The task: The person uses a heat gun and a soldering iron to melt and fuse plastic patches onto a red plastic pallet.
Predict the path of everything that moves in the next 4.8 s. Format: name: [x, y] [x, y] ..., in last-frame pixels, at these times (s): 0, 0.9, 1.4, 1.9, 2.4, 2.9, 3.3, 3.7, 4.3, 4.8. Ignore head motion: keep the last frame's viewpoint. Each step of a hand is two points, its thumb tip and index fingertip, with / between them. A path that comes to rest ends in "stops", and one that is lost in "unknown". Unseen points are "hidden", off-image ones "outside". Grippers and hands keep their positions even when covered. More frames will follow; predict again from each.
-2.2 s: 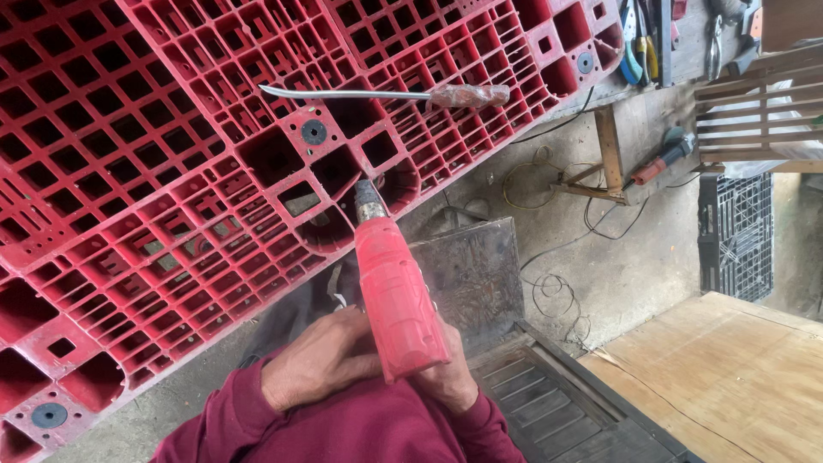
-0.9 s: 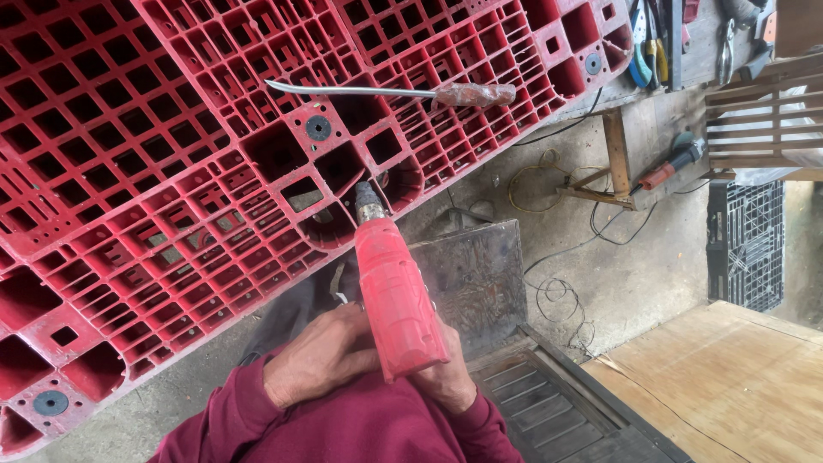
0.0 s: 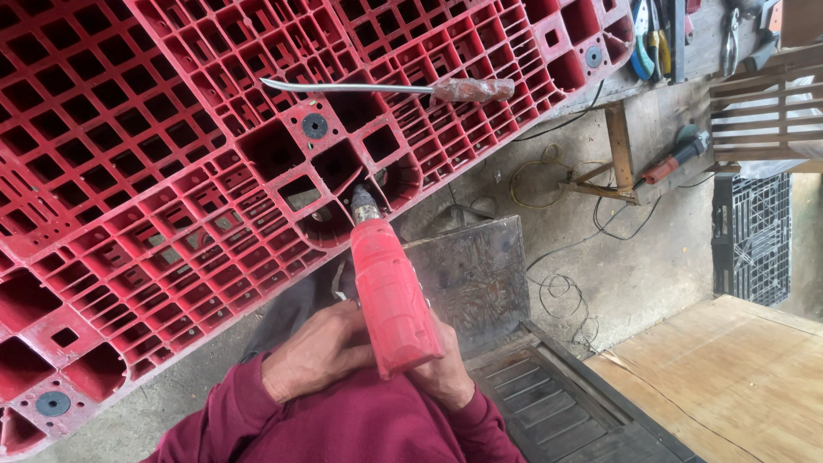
red heat gun: [387, 291] [375, 277] [309, 235] [252, 204] [233, 167] [234, 140] [231, 134] [230, 142] [240, 120] [231, 133]
left hand: [385, 357]/[395, 333] [394, 352]/[407, 321] [331, 320]/[347, 279] [260, 279]/[259, 266] [233, 216]/[235, 224] [216, 176]/[223, 216] [217, 170]/[212, 215] [220, 183]/[218, 227] [232, 162]/[232, 207] [233, 185]/[212, 213]
right hand: [383, 343]/[393, 305] [386, 371]/[382, 332] [307, 373]/[338, 263] [347, 332]/[322, 308] [408, 164]/[403, 148] [423, 137]/[418, 126] [420, 138]/[415, 129] [421, 137]/[417, 129] [426, 135]/[420, 128] [423, 128]/[417, 122]

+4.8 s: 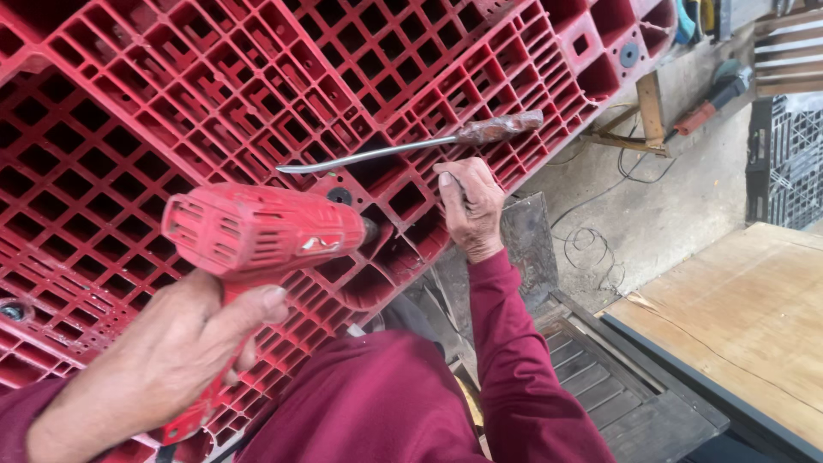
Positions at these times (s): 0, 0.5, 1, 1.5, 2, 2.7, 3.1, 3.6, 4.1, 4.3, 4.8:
red heat gun: [260, 235] [265, 247] [280, 255] [271, 235] [262, 239] [264, 238] [267, 239] [261, 245] [260, 241] [264, 239] [262, 246]
left hand: [276, 299]/[257, 314] [285, 311]/[285, 305] [313, 312]/[309, 337] [298, 301]/[290, 304] [287, 299]/[288, 312] [283, 302]/[275, 315] [289, 304]/[288, 284] [288, 310]/[285, 317] [277, 301]/[290, 313] [283, 303]/[292, 313] [282, 308]/[290, 317]
right hand: [446, 173]/[439, 168] [446, 172]/[438, 166] [444, 170]/[436, 164] [443, 166]/[436, 161] [443, 164]/[435, 159] [442, 165]/[434, 160] [446, 163]/[438, 158] [423, 228]/[417, 222] [427, 242]/[436, 206] [426, 249]/[441, 206] [428, 247]/[445, 204]

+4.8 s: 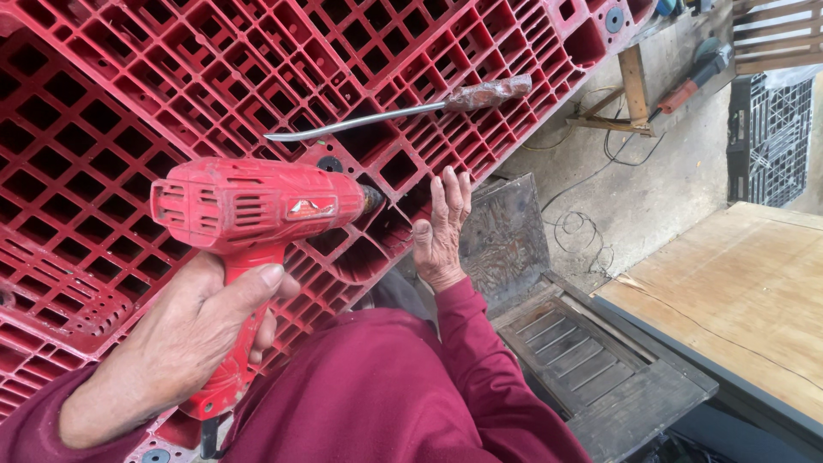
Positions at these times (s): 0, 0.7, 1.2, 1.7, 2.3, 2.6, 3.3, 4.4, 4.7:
red heat gun: [251, 208] [244, 210] [245, 209] [244, 209] [245, 210] [241, 214] [263, 287] [405, 315] [410, 320]
left hand: [270, 269]/[280, 282] [264, 276]/[272, 296] [264, 272]/[271, 292] [266, 276]/[267, 292] [271, 278]/[267, 297] [263, 276]/[266, 294] [304, 349]/[305, 346] [400, 373]/[381, 339] [404, 378]/[381, 337]
right hand: [419, 221]/[436, 178] [418, 219]/[435, 176] [419, 219]/[436, 175] [418, 217]/[436, 173] [415, 216]/[433, 174] [412, 216]/[427, 173] [413, 229]/[431, 179] [407, 351]/[390, 334] [413, 362]/[393, 337]

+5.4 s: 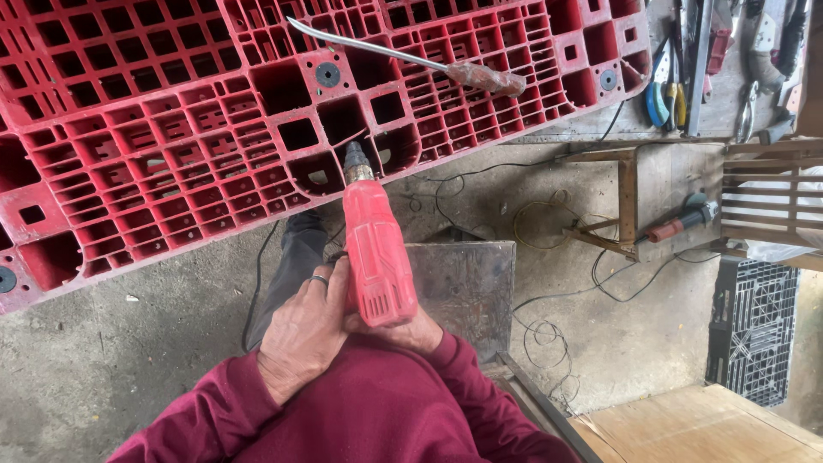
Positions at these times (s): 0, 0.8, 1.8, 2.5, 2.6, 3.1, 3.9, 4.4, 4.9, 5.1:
red heat gun: [375, 248] [296, 218] [152, 62] [123, 32] [119, 29] [106, 25] stops
bent metal rod with brown handle: [413, 59] [413, 59] [413, 59] [413, 59] [413, 59] [399, 74] outside [324, 51] [317, 28] [303, 12]
left hand: [344, 308]/[340, 256] [280, 289]/[243, 236] [87, 106]/[67, 44] [116, 105]/[69, 28] [113, 100]/[64, 19] [243, 99]/[232, 74] [266, 117]/[264, 90] [279, 113]/[278, 117] [270, 118]/[273, 118] [273, 115]/[277, 116]
right hand: [352, 329]/[351, 267] [292, 286]/[282, 258] [192, 192]/[184, 163] [360, 115]/[359, 95] [433, 105]/[439, 86] [493, 66]/[500, 79] outside [319, 13]/outside [343, 1]/[349, 28] [318, 5]/[329, 32]

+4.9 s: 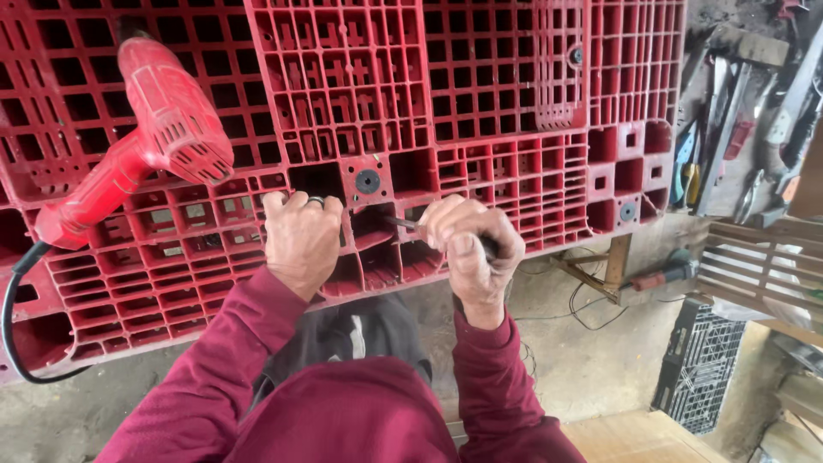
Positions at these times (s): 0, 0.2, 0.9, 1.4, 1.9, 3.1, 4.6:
bent metal rod with brown handle: [422, 228] [404, 175] [379, 212] [388, 230] [380, 223] [394, 212] [414, 237]
left hand: [324, 221]/[327, 221] [326, 216]/[329, 216] [327, 217]/[330, 215] [328, 217]/[333, 211] [327, 218]/[331, 215] [326, 209]/[330, 207] [333, 209]/[335, 204]
right hand: [463, 239]/[454, 238] [441, 241]/[436, 241] [424, 229]/[418, 240] [432, 260]/[423, 278] [426, 264]/[418, 283] [398, 269]/[390, 282] [425, 258]/[418, 289]

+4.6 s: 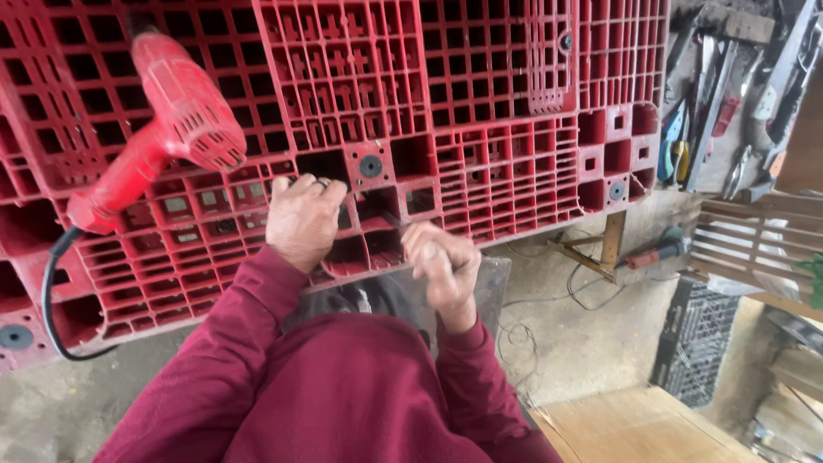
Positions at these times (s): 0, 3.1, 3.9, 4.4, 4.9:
bent metal rod with brown handle: [404, 229] [411, 259] [332, 279] [352, 257] [335, 254]
green-handled soldering iron with blade tip: hidden [646, 171] [508, 182] [482, 186] [467, 172]
left hand: [337, 205]/[338, 201] [423, 232]/[415, 234] [357, 265]/[349, 271] [395, 279]/[381, 280] [380, 272]/[360, 271]
right hand: [424, 247]/[420, 276] [643, 195]/[639, 183] [561, 247]/[561, 198] [552, 229]/[535, 184] [527, 213]/[521, 160]

